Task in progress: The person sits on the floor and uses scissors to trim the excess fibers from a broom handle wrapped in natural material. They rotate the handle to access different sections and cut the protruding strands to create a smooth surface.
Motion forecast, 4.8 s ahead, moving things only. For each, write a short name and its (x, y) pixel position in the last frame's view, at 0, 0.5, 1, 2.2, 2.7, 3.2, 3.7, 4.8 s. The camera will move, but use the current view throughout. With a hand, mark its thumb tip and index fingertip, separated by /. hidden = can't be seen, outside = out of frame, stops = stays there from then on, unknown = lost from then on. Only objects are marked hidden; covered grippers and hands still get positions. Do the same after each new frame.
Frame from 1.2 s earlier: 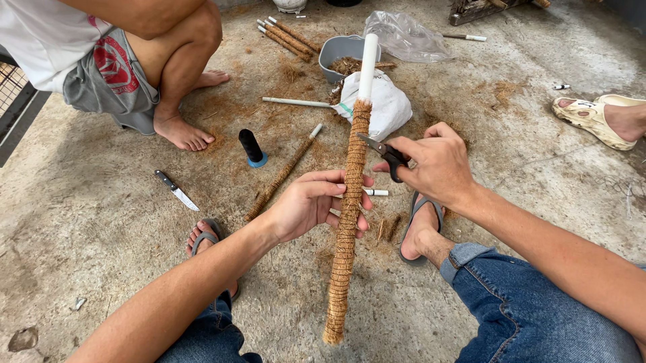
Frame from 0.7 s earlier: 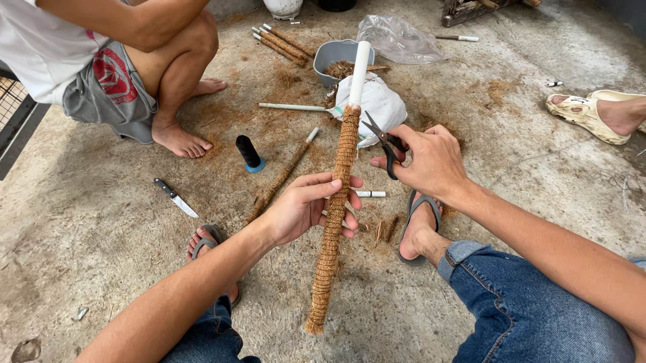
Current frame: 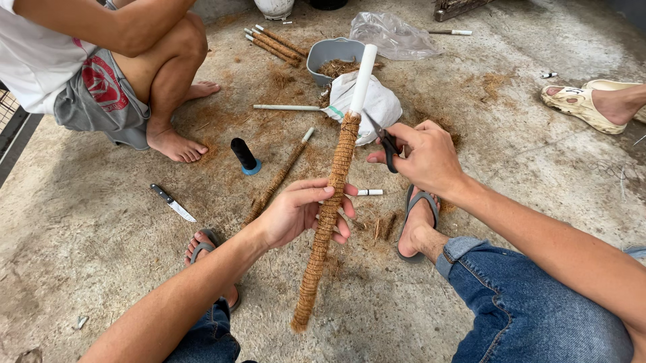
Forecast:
white pole wrapped in brown fiber: (335, 188) (327, 174) (326, 171) (326, 173) (316, 173) (312, 174) (311, 178) (304, 176)
left hand: (330, 186)/(354, 192) (324, 189)/(337, 187) (323, 189)/(334, 186) (329, 193)/(321, 190) (324, 193)/(309, 176) (316, 192)/(302, 173) (313, 191)/(303, 171) (323, 186)/(300, 163)

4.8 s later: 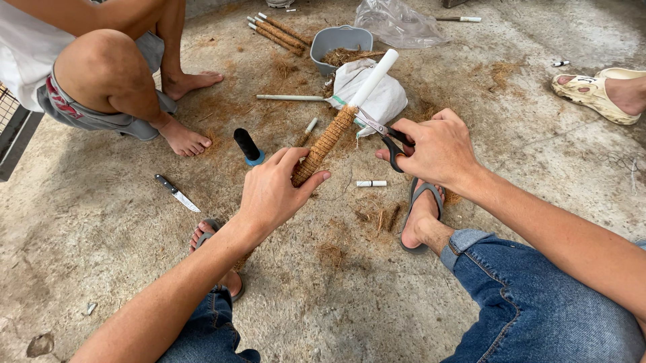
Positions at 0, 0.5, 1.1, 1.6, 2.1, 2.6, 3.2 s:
white pole wrapped in brown fiber: (308, 166) (309, 167) (308, 168) (306, 164) (299, 153) stops
left hand: (327, 176)/(304, 153) (329, 179)/(305, 152) (320, 172)/(306, 152) (318, 171)/(304, 148) (305, 161)/(296, 141) (309, 163)/(299, 141) (311, 163)/(299, 141)
right hand: (377, 160)/(393, 141) (376, 162)/(392, 142) (379, 154)/(394, 135) (385, 149)/(400, 135) (377, 161)/(397, 153) (375, 162)/(398, 152) (388, 144)/(401, 127)

